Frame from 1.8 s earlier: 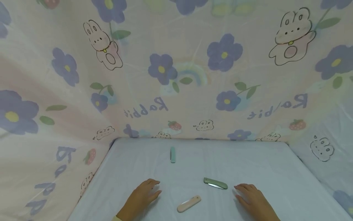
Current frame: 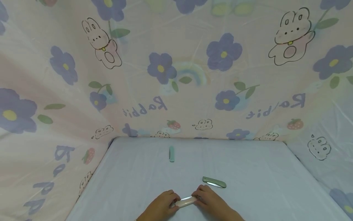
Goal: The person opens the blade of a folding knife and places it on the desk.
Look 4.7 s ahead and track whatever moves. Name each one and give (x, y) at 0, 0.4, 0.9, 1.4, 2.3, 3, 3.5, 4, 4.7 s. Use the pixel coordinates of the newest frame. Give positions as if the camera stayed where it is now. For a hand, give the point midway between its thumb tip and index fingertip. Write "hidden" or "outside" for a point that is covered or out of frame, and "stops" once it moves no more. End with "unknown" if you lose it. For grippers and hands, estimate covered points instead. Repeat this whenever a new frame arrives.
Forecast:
pale pink folding knife: (186, 201) (186, 202) (186, 199) (188, 204) (183, 201) (181, 207) (182, 205) (183, 203) (183, 198)
left hand: (181, 209) (182, 206) (186, 200) (190, 192) (190, 194) (188, 196) (188, 191) (189, 192) (185, 183)
right hand: (195, 203) (194, 203) (194, 204) (192, 202) (189, 204) (190, 209) (193, 207) (192, 202) (193, 197)

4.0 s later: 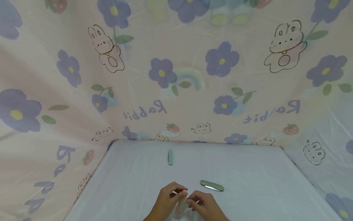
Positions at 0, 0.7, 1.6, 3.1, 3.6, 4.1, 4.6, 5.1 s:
pale pink folding knife: (181, 204) (181, 199) (182, 189) (186, 178) (188, 176) (195, 172) (200, 163) (203, 162)
left hand: (187, 193) (183, 185) (172, 174) (166, 174) (169, 173) (177, 171) (185, 163) (190, 162)
right hand: (190, 204) (191, 198) (199, 186) (204, 180) (207, 179) (212, 173) (217, 166) (219, 163)

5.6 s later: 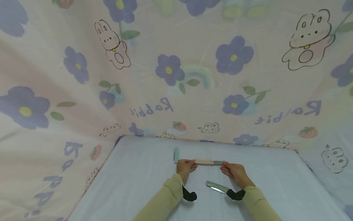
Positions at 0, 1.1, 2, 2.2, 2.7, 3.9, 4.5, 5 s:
olive green folding knife: (218, 187) (218, 187) (218, 187) (220, 188) (222, 191) (219, 188) (219, 195) (219, 207)
left hand: (196, 162) (197, 162) (214, 180) (216, 185) (221, 191) (222, 187) (221, 194) (221, 206)
right hand: (226, 164) (235, 163) (234, 189) (232, 191) (230, 191) (226, 186) (223, 192) (223, 204)

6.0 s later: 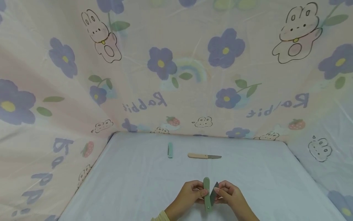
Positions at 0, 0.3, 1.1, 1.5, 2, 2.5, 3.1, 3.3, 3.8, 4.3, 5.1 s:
olive green folding knife: (208, 195) (206, 192) (206, 194) (210, 192) (212, 187) (212, 185) (212, 184) (212, 184) (210, 179) (211, 173) (206, 168)
left hand: (210, 191) (207, 187) (203, 182) (202, 182) (201, 181) (202, 183) (203, 184) (203, 184) (200, 178) (200, 173) (197, 169)
right hand: (218, 190) (220, 190) (225, 188) (227, 188) (231, 186) (232, 186) (232, 185) (232, 185) (229, 182) (228, 175) (222, 169)

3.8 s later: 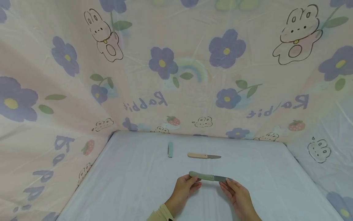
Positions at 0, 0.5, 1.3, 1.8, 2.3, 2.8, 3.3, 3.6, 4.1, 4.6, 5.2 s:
olive green folding knife: (210, 177) (211, 171) (207, 167) (206, 166) (207, 167) (206, 167) (210, 168) stops
mint blue folding knife: (170, 150) (170, 150) (170, 150) (170, 150) (170, 150) (170, 150) (170, 150) (170, 150) (172, 150) (171, 151) (182, 153)
left hand: (200, 178) (200, 172) (196, 169) (196, 168) (196, 169) (192, 164) (169, 145) (167, 148) (170, 150) (172, 151) (182, 153)
right hand: (229, 182) (228, 175) (222, 169) (221, 169) (222, 169) (220, 166) (195, 149) (183, 149) (177, 150) (173, 151) (186, 152)

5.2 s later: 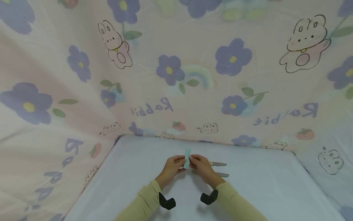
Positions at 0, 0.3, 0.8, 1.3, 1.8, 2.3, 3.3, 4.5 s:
mint blue folding knife: (187, 158) (199, 166) (199, 173) (198, 180) (198, 190) (197, 190) (197, 193) (206, 188)
left hand: (187, 159) (199, 167) (200, 173) (199, 179) (200, 182) (196, 181) stops
right hand: (191, 158) (203, 166) (204, 174) (205, 179) (203, 187) (206, 186) (213, 190) (224, 189)

